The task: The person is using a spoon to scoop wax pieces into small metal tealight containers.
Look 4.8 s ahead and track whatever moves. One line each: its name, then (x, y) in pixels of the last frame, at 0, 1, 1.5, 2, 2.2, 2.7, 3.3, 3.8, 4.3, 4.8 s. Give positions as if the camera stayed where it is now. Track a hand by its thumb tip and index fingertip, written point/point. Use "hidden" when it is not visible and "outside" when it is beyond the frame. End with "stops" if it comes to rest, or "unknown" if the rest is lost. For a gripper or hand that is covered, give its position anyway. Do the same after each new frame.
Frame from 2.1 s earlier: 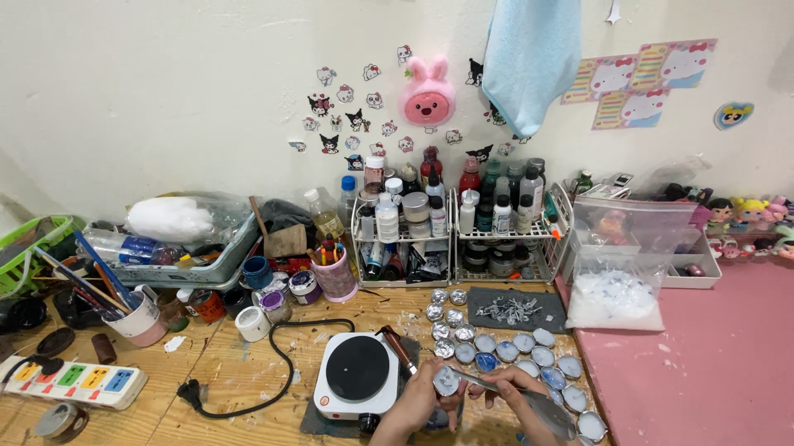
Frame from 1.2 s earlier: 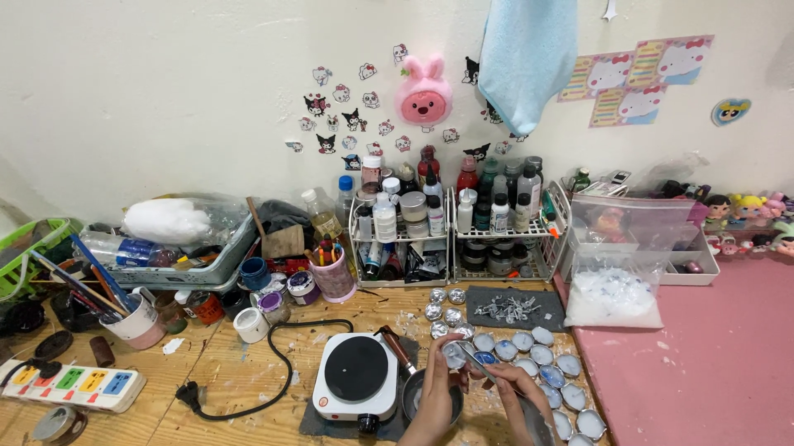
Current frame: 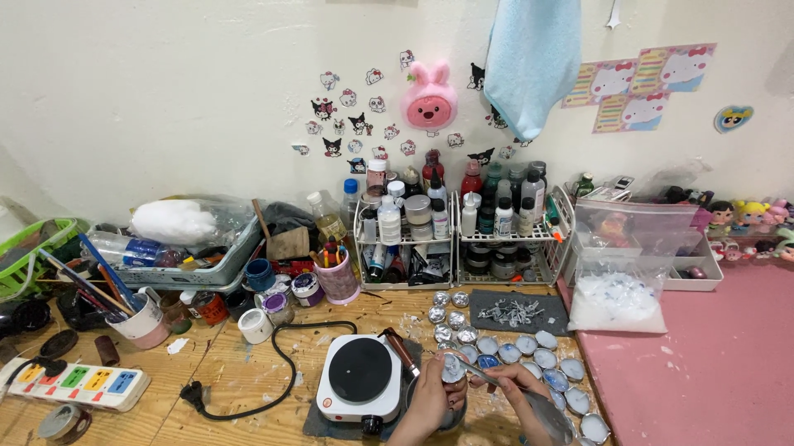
aluminum tealight cup: (452, 368) (454, 366) (482, 367) (486, 377) (485, 384) (483, 381) (473, 378) (473, 386) (477, 385) (473, 366)
left hand: (441, 353)/(464, 364) (443, 352)/(469, 371) (481, 376)/(486, 353) (485, 384)/(488, 366) (479, 376)/(488, 369) (475, 371)/(487, 371) (462, 365)/(473, 367) (485, 381)/(488, 379) (481, 390)/(476, 376) (477, 376)/(466, 355)
right hand: (503, 375)/(492, 378) (521, 370)/(501, 368) (495, 385)/(520, 387) (494, 387)/(511, 389) (491, 390)/(510, 396) (491, 387)/(511, 392) (495, 381)/(520, 385) (487, 387)/(507, 389) (490, 386)/(506, 392) (486, 384)/(511, 386)

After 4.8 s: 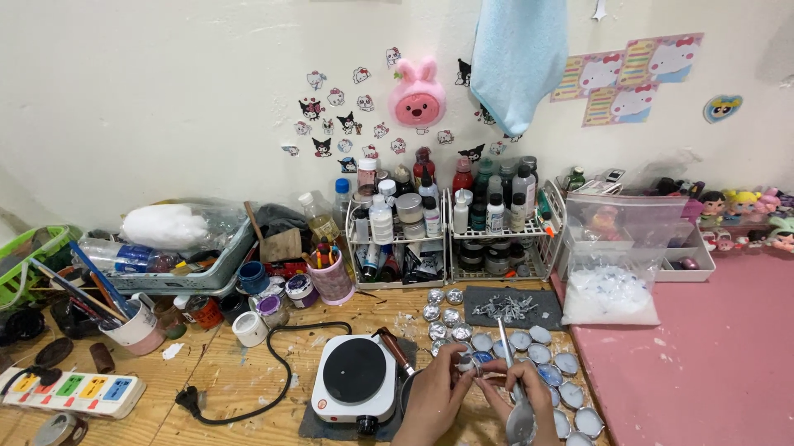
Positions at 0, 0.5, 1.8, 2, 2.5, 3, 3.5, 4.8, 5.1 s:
pale wax piece: hidden hidden hidden hidden (476, 372) (477, 371) (477, 370) (446, 352) (443, 374)
left hand: (473, 373)/(461, 353) (473, 373)/(472, 352) (470, 376)/(473, 363) (469, 373)/(472, 360) (466, 373)/(471, 363) (464, 370)/(469, 362) (465, 373)/(468, 365) (448, 356)/(445, 347) (450, 374)/(447, 365)
right hand: (483, 382)/(508, 383) (490, 377)/(499, 383) (490, 376)/(501, 386) (491, 373)/(499, 388) (491, 369)/(500, 390) stops

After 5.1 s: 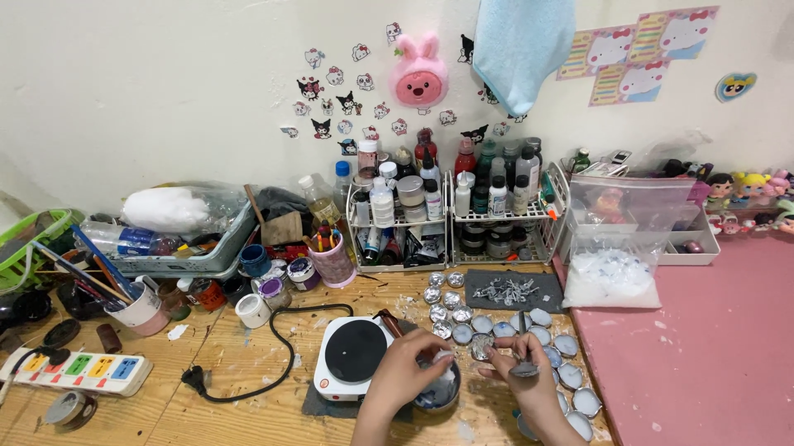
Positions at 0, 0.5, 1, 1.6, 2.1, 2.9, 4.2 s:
metal spoon: (522, 347) (522, 349) (502, 366) (495, 374) (510, 360) (519, 361) (515, 354)
aluminum tealight cup: (483, 348) (482, 350) (475, 382) (477, 392) stops
pale wax piece: (443, 357) (436, 353) (447, 355) (447, 356) (462, 364) (476, 354) (448, 353)
left hand: (450, 357)/(447, 348) (444, 355)/(436, 351) (446, 357)/(446, 345) (447, 358)/(448, 348) (459, 362)/(459, 343) (470, 360)/(457, 338) (447, 361)/(443, 349)
right hand: (494, 350)/(516, 354) (492, 351)/(514, 358) (480, 384)/(502, 377) (486, 384)/(500, 379) (483, 372)/(504, 368) (487, 359)/(512, 372) (483, 357)/(507, 364)

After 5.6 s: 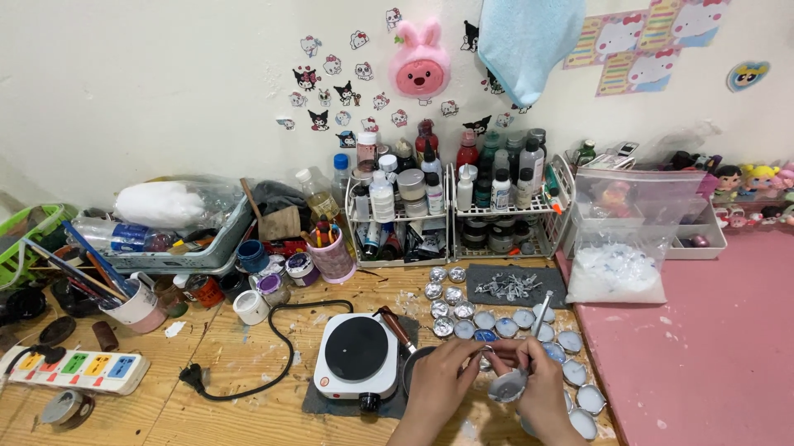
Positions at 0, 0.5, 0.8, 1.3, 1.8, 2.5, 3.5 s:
metal spoon: (525, 351) (525, 355) (525, 355) (514, 359) (511, 359) (515, 350) (537, 348)
aluminum tealight cup: (484, 357) (486, 358) (483, 355) (483, 356) (480, 354) (478, 354) (510, 365)
right hand: (494, 357)/(519, 366) (498, 355)/(524, 367) (497, 355)/(522, 366) (492, 362)/(494, 353) (490, 359)/(502, 364) (492, 356)/(492, 353) (517, 352)/(539, 352)

